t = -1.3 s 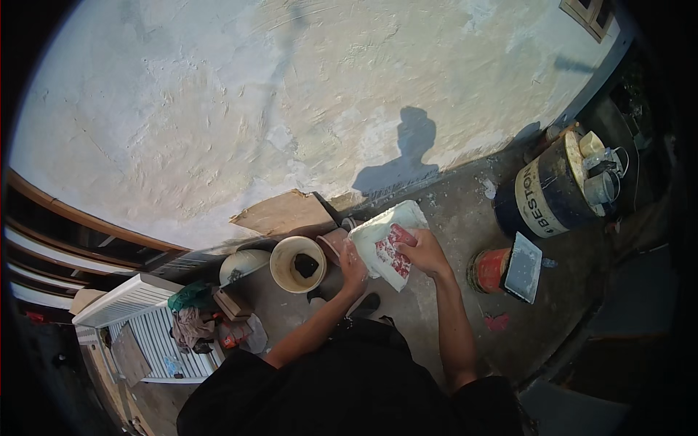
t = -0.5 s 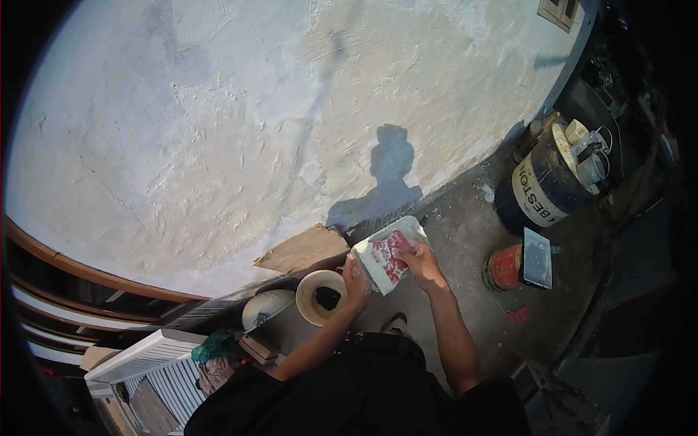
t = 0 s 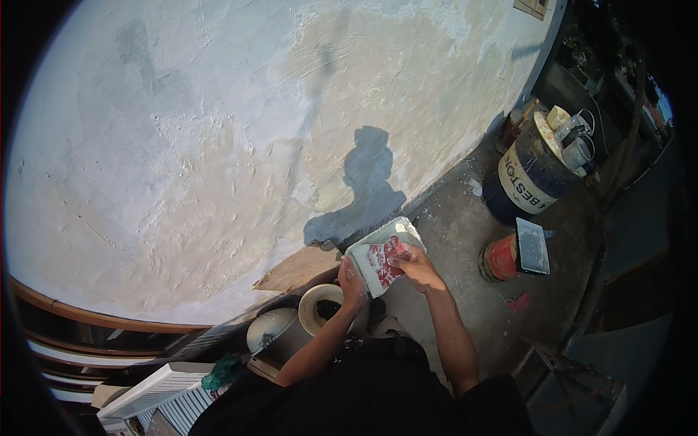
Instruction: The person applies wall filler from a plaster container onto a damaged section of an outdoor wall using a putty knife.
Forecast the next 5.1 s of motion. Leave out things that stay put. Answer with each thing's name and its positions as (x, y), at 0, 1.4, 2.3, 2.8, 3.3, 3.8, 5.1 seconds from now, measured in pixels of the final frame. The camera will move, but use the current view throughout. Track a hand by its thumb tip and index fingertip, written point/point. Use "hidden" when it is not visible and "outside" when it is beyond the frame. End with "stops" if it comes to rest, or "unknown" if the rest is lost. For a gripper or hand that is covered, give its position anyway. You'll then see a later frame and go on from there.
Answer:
white rectangular plaster container: (381, 251) (346, 239) (340, 242) (336, 246) stops
red putty knife: (384, 261) (350, 124) (354, 107) (399, 104) (373, 106) (352, 123) (392, 90)
left hand: (342, 257)/(360, 254) (313, 240)/(329, 237) (301, 250)/(316, 244) (297, 256)/(311, 249) stops
right hand: (389, 260)/(387, 251) (346, 145)/(350, 131) (350, 128)/(348, 115) (400, 114)/(402, 111) (372, 115)/(373, 112) (360, 139)/(359, 130) (391, 103)/(391, 94)

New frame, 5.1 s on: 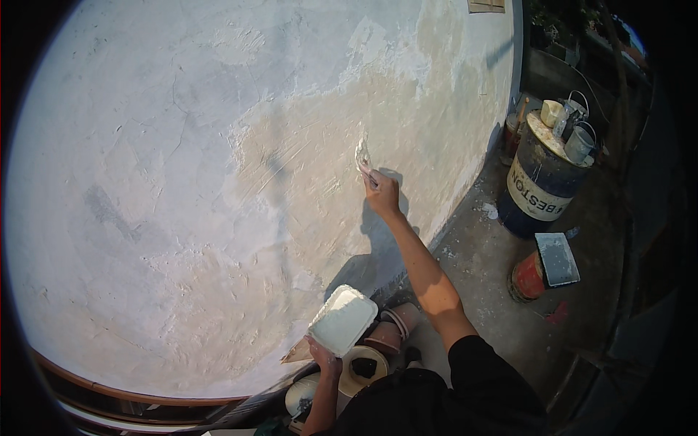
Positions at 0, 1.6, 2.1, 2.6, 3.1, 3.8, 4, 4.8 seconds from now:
red putty knife: (364, 160) (332, 198) (388, 148) (331, 191) (376, 156) (380, 170) (375, 161) (343, 186)
right hand: (366, 175)/(364, 165) (338, 209)/(339, 202) (391, 160)/(392, 157) (333, 211)/(330, 199) (379, 169)/(380, 164) (378, 182)/(379, 179) (377, 173)/(379, 168) (349, 199)/(350, 196)

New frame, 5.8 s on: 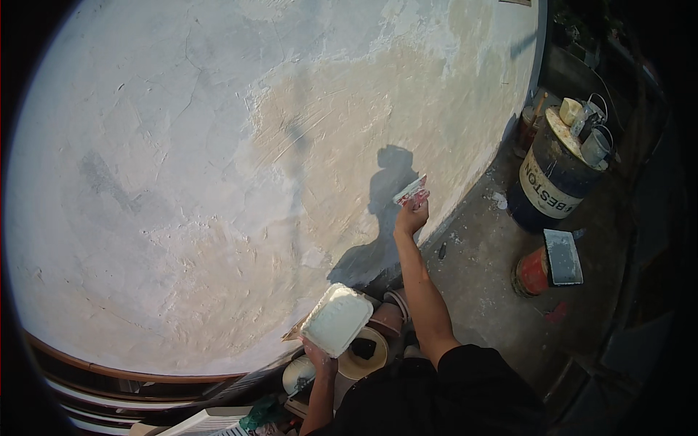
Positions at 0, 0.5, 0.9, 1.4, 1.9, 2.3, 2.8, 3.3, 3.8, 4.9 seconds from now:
white rectangular plaster container: (337, 320) (327, 317) (328, 317) (328, 317) (333, 321) (328, 328) (325, 332) (328, 334) (327, 334) (361, 322)
red putty knife: (412, 193) (346, 190) (410, 188) (361, 203) (401, 192) (372, 182) (361, 217) (368, 208) (355, 225) (405, 293)
right hand: (409, 197)/(412, 193) (340, 209)/(342, 204) (408, 199)/(408, 193) (359, 221)/(359, 210) (400, 205)/(402, 198) (372, 201)/(372, 189) (369, 234)/(368, 224) (366, 217)/(366, 215) (362, 236)/(363, 228) (417, 283)/(415, 279)

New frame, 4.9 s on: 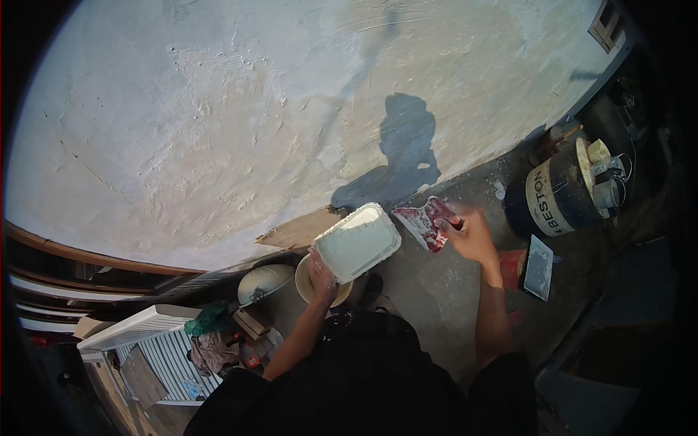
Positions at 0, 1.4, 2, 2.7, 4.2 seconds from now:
white rectangular plaster container: (358, 242) (383, 241) (387, 239) stops
red putty knife: (426, 222) (411, 253) (403, 260) (398, 260) (394, 252)
left hand: (310, 249)/(329, 241) (341, 242)/(360, 241) (348, 241)/(366, 240) stops
right hand: (442, 215)/(440, 212) (418, 242)/(424, 238) (407, 251)/(404, 247) (404, 251)/(401, 248) (400, 245)/(395, 238)

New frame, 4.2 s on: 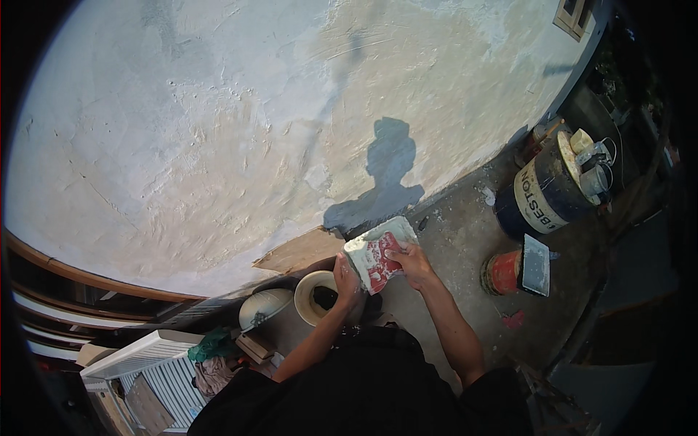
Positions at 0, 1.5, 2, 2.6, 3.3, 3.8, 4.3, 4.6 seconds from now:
white rectangular plaster container: (378, 249) (375, 237) (382, 209) (373, 203) (337, 231) (327, 237) (316, 248) (322, 249)
red putty knife: (382, 261) (388, 244) (397, 215) (412, 82) (351, 90) (376, 49) (295, 86) (362, 86)
left hand: (338, 254)/(355, 248) (338, 238)/(355, 235) (343, 207)/(364, 207) (327, 201)/(346, 199) (292, 235)/(311, 229) (283, 243)/(302, 237) (278, 253)/(297, 246) (278, 258)/(296, 250)
right hand: (387, 253)/(382, 247) (396, 238)/(393, 230) (403, 209)/(401, 203) (418, 87)/(424, 83) (361, 110)/(366, 96) (369, 71)/(372, 60) (284, 117)/(284, 94) (366, 109)/(371, 98)

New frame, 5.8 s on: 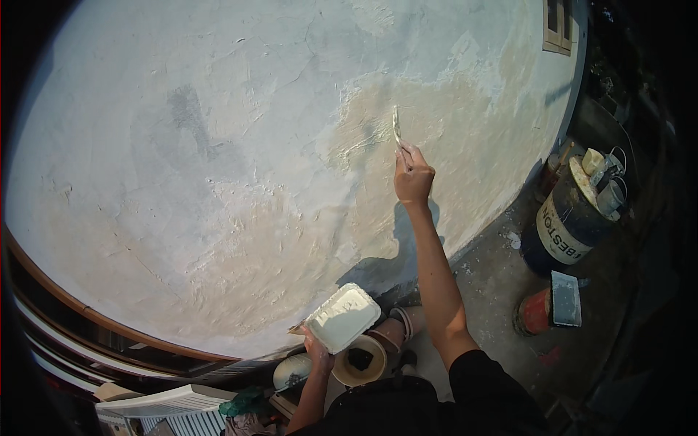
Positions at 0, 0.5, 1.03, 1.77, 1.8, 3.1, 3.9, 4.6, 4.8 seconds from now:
white rectangular plaster container: (344, 317) (329, 326) (329, 326) (322, 328) (321, 329) (324, 322) (329, 320) (321, 322) (318, 324)
red putty knife: (398, 133) (310, 185) (381, 156) (305, 186) (301, 190) (382, 136) (409, 148) (291, 200) (317, 194)
left hand: (300, 327)/(316, 321) (288, 332)/(306, 325) (287, 332)/(307, 324) (281, 333)/(301, 326) (280, 333)/(301, 326) (282, 328)/(302, 321) (286, 325)/(306, 319) (281, 328)/(299, 322) (277, 330)/(298, 322)
right hand: (397, 154)/(398, 144) (308, 212)/(304, 196) (378, 167)/(380, 162) (313, 209)/(313, 192) (310, 214)/(309, 198) (384, 156)/(386, 146) (405, 158)/(405, 153) (293, 225)/(289, 208) (326, 215)/(328, 206)

